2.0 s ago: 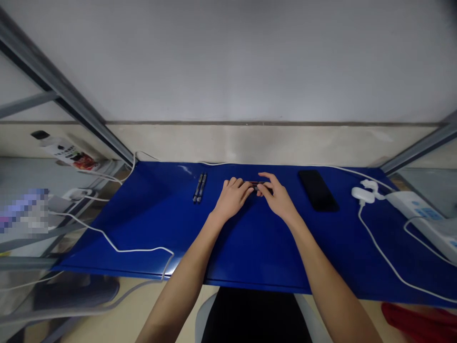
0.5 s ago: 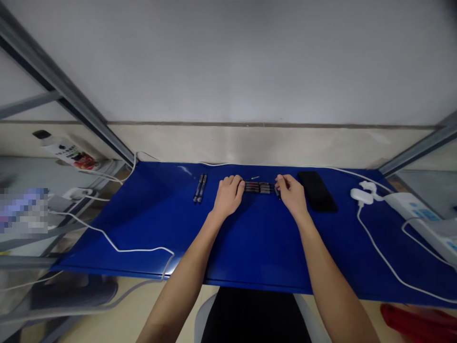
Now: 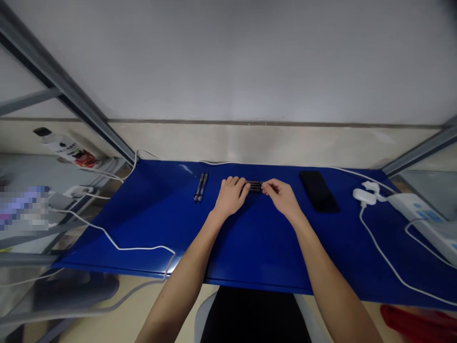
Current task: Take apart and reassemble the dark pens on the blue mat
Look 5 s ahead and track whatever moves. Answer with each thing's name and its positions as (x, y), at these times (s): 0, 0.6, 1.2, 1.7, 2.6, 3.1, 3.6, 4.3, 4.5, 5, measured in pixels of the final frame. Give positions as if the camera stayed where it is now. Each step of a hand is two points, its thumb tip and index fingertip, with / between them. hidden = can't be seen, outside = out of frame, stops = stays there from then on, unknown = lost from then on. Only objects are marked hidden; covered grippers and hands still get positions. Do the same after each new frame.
left hand: (250, 185)/(246, 189) (242, 181)/(240, 187) stops
right hand: (263, 184)/(262, 189) (269, 180)/(266, 189) (267, 183)/(266, 181) (268, 182)/(269, 174) stops

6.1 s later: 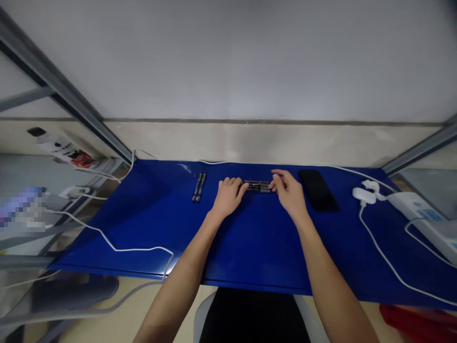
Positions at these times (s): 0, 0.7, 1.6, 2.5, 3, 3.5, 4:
left hand: (247, 185)/(243, 189) (245, 182)/(240, 188) (248, 185)/(243, 189) (253, 189)/(254, 187) (252, 188)/(253, 188) (254, 189)/(255, 187) (252, 188)/(255, 184)
right hand: (275, 178)/(272, 173) (284, 185)/(288, 187) (266, 182)/(265, 180) (258, 185)/(259, 196) (257, 186)/(257, 192) (257, 186)/(256, 193) (260, 182)/(259, 191)

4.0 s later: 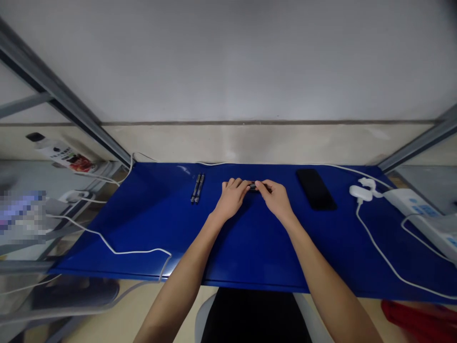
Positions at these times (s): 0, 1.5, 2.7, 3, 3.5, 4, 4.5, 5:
dark pen with grey grip: (253, 189) (267, 191) stops
left hand: (250, 188)/(253, 184) (262, 197)/(263, 199) (245, 180)/(266, 200) stops
right hand: (258, 182)/(257, 191) (288, 168)/(276, 178) (292, 176)/(289, 189) stops

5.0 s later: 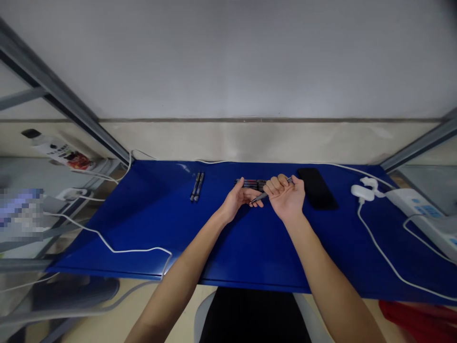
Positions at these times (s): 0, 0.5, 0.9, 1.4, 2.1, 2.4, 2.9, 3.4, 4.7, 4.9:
dark pen with grey grip: (268, 192) (269, 193) (269, 193) (269, 193) (268, 193) (269, 193) (269, 193) (262, 181) (205, 185) (204, 186)
left hand: (244, 177)/(265, 198) (244, 177)/(265, 198) (244, 178)/(265, 198) (245, 178)/(265, 199) (245, 178)/(266, 199) (245, 178)/(266, 199) (246, 179)/(265, 199) (249, 183)/(251, 186) (206, 173)/(203, 175) (206, 176)/(203, 177)
right hand: (292, 172)/(290, 188) (293, 173)/(290, 188) (293, 173)/(289, 188) (293, 173)/(290, 189) (293, 173)/(290, 189) (294, 172)/(290, 189) (293, 172)/(289, 189) (286, 169)/(271, 176) (247, 192)/(243, 189) (247, 193)/(243, 191)

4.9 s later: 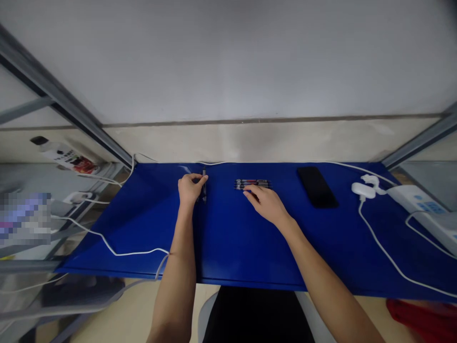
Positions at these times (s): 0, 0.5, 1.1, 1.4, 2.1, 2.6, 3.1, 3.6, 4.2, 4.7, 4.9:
left hand: (206, 177)/(203, 178) (205, 177)/(201, 180) (207, 181)/(200, 182) (207, 182)/(202, 184) (204, 180)/(200, 181) (204, 180)/(199, 181) (240, 184)/(236, 181) (247, 189)/(249, 184) (247, 187)/(246, 188) stops
right hand: (247, 193)/(243, 191) (246, 193)/(248, 201) (245, 194)/(249, 203) (245, 194)/(248, 203) (251, 189)/(251, 196) (257, 191)/(254, 192) (256, 192)/(255, 193) (254, 190)/(249, 188) (256, 185)/(253, 189) (254, 189)/(255, 174) (254, 188)/(254, 173)

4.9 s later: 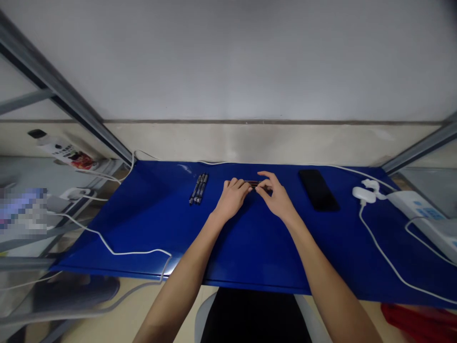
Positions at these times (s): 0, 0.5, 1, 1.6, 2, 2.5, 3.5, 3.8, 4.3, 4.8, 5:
left hand: (251, 189)/(249, 191) (251, 189)/(249, 190) (244, 186)/(240, 189) (240, 182)/(235, 190) (247, 184)/(235, 191) (245, 182)/(237, 190) (239, 178)/(232, 190) (238, 178)/(232, 190) (238, 179)/(234, 191) stops
right hand: (257, 189)/(258, 174) (257, 191)/(257, 174) (264, 185)/(260, 182) (283, 184)/(283, 183) (275, 175)/(269, 190) (265, 184)/(262, 187) stops

